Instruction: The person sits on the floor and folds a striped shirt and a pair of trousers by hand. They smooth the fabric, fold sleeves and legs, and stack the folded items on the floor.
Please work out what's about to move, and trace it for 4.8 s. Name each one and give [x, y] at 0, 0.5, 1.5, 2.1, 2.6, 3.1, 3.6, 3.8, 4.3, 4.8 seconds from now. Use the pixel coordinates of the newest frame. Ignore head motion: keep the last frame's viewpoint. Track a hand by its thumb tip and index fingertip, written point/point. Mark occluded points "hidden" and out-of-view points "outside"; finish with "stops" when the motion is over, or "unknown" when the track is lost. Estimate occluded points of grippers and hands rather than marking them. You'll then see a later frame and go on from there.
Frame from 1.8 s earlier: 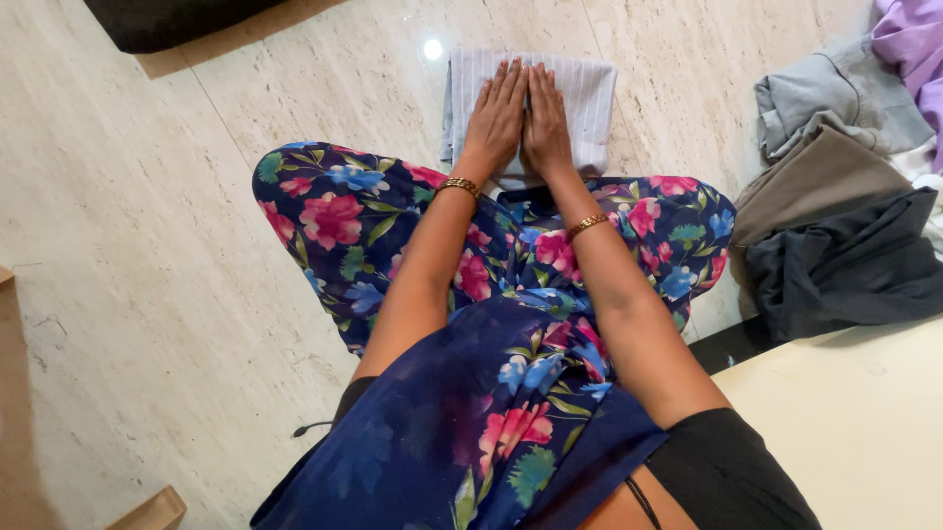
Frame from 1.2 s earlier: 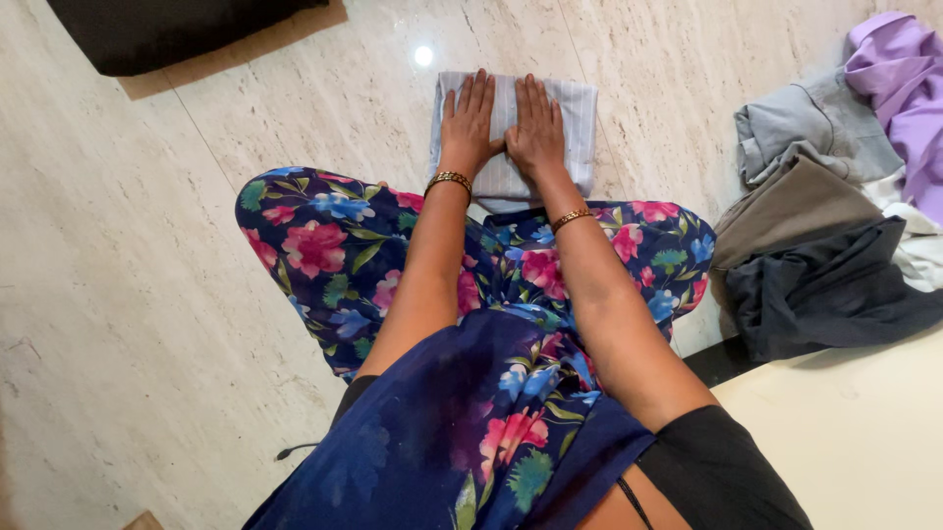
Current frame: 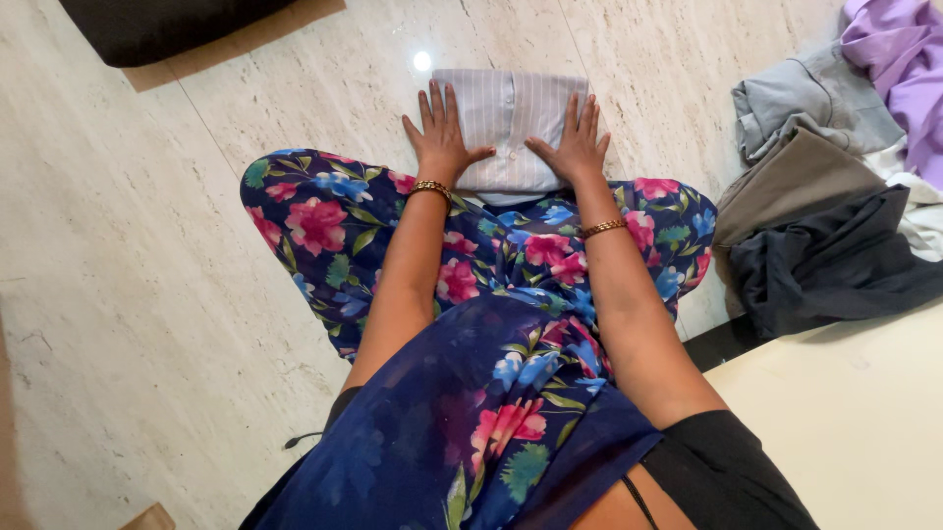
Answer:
light blue striped shirt: [510, 134] [506, 154] [513, 147] [516, 189] [491, 165] outside outside stops
left hand: [496, 159]/[445, 84] [473, 210]/[446, 126] [504, 133]/[496, 100] [500, 202]/[505, 182] [369, 64]/[363, 49] [369, 53]/[360, 38] [369, 60]/[364, 52] [365, 67]/[360, 60] [370, 80]/[367, 74] [394, 103]/[391, 95]
right hand: [526, 145]/[579, 93] [524, 204]/[566, 123] [524, 199]/[568, 120] [539, 197]/[515, 161] [521, 153]/[508, 133] outside [455, 150]/[449, 106] [471, 176]/[469, 135] [475, 182]/[472, 144] [484, 175]/[487, 153]

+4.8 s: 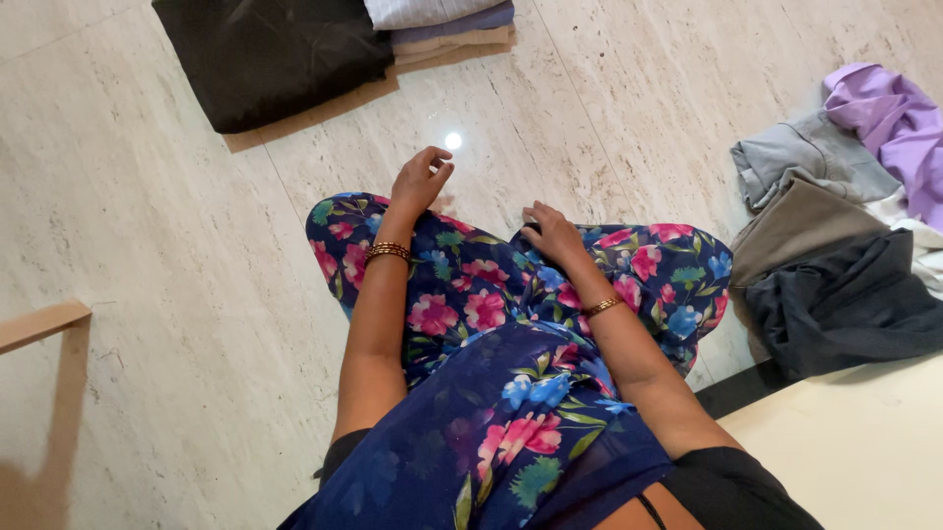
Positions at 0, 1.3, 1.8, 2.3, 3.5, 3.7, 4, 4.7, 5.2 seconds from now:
brown-gray trousers: [799, 227] [799, 227] [799, 227] [799, 227] [884, 276] [884, 275] [872, 262] [924, 421] [907, 398]
dark gray garment: [841, 306] [896, 316] [799, 298] hidden [758, 314] stops
left hand: [450, 166]/[447, 159] [463, 184]/[459, 175] [464, 186]/[460, 178] [460, 190]/[456, 181] [353, 202]/[350, 199] [356, 200]/[352, 197] [382, 193]/[376, 184] [693, 319]/[728, 275] [666, 294]/[693, 266]
right hand: [528, 229]/[531, 209] outside outside unknown

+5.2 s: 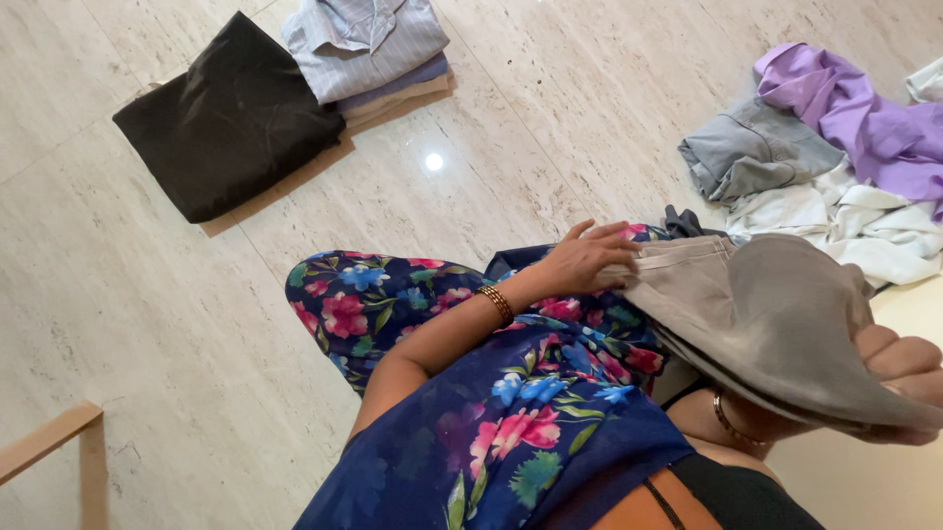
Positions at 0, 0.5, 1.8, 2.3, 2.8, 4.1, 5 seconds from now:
brown-gray trousers: [766, 317] [721, 244] [496, 221] [491, 200] [470, 191] [463, 179] [479, 159]
left hand: [624, 287]/[642, 256] [504, 183]/[512, 174] [486, 243]/[467, 214] [456, 224]/[429, 185] [415, 181]/[406, 173] [331, 258]/[304, 262] [423, 226]/[406, 179]
right hand: [870, 414]/[883, 389] [832, 251]/[837, 237] [578, 186]/[588, 167] [570, 193]/[580, 188] [519, 217]/[518, 196] [631, 234]/[633, 232] [570, 207]/[584, 150]

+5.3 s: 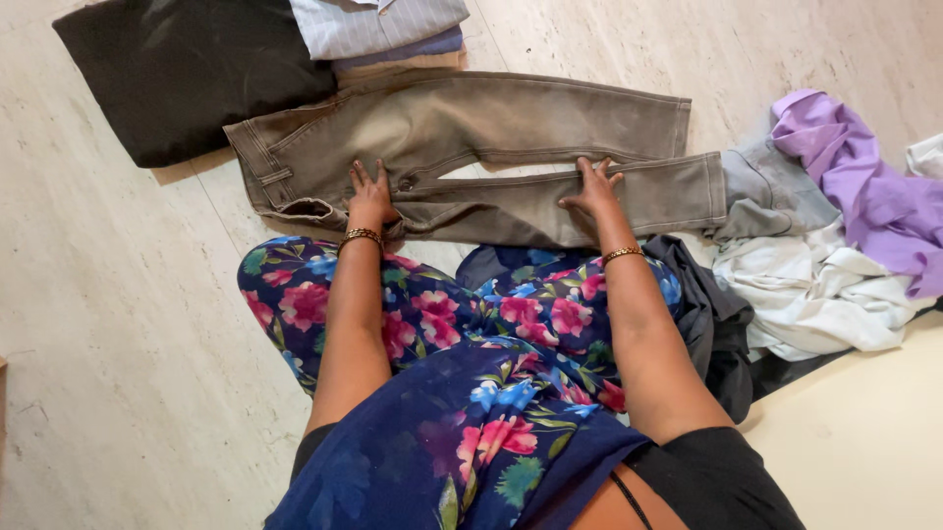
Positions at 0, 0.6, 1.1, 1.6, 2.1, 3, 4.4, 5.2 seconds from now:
brown-gray trousers: [464, 156] [466, 159] [447, 157] [441, 163] [446, 170] stops
left hand: [396, 218]/[376, 156] [400, 205]/[374, 148] [388, 216]/[391, 181] [392, 223]/[384, 206] [386, 229]/[384, 201] [397, 251]/[375, 209] [412, 268]/[390, 187] [416, 267]/[393, 184]
right hand: [554, 205]/[577, 153] [554, 194]/[578, 147] [456, 249]/[457, 230] [447, 295]/[470, 300] [451, 284]/[465, 282] [471, 237]/[484, 195] [594, 187]/[648, 179] [511, 170]/[511, 139]

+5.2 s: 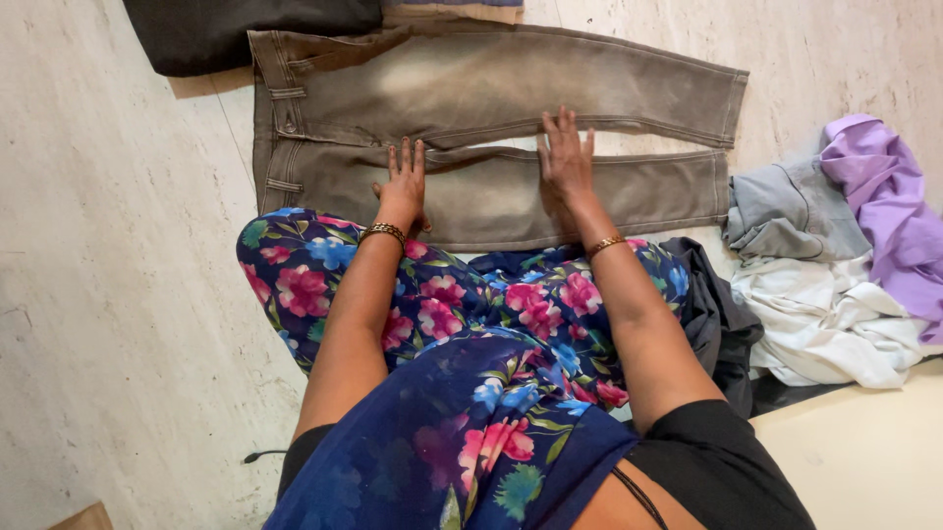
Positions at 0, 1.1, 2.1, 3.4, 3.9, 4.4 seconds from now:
brown-gray trousers: [486, 138] [480, 144] [478, 172] [501, 159] [492, 167] [491, 167]
left hand: [429, 231]/[419, 141] [423, 232]/[418, 141] [399, 88]/[406, 66] [421, 198]/[407, 154] [312, 187]/[299, 172] [266, 128]/[259, 135]
right hand: [541, 146]/[548, 113] [611, 91]/[623, 73] [622, 238]/[625, 237] [665, 218]/[676, 185] [670, 216]/[665, 207] [689, 177]/[712, 145]

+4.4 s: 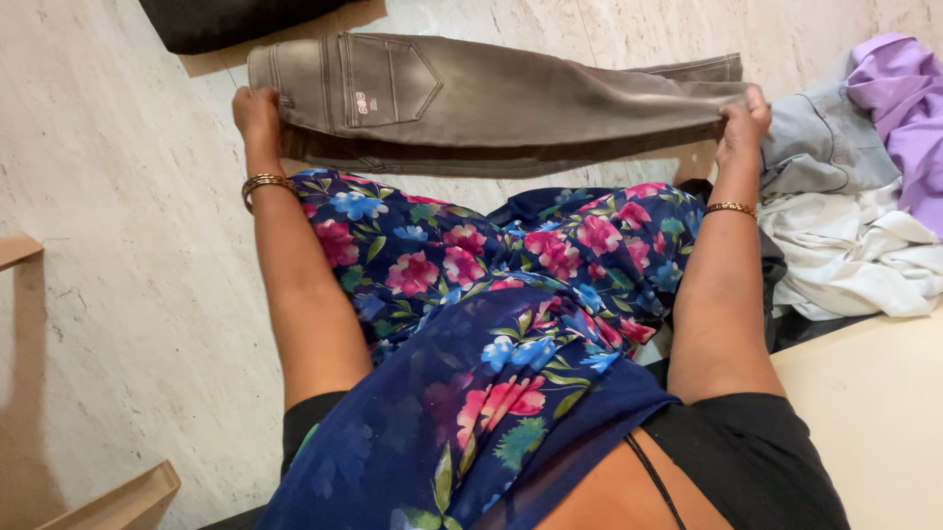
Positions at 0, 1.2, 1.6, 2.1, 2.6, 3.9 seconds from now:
brown-gray trousers: [501, 103] [514, 109] [486, 116] [474, 127] [478, 122] [487, 113]
left hand: [273, 86]/[268, 95] [302, 142]/[285, 143] [276, 144]/[260, 146] [256, 160]/[242, 164] [411, 166]/[383, 116] [467, 95]/[474, 79]
right hand: [720, 96]/[746, 56] [672, 134]/[698, 103] [540, 170]/[534, 146] [529, 179]/[532, 172] [472, 169]/[483, 122] [695, 104]/[698, 97]

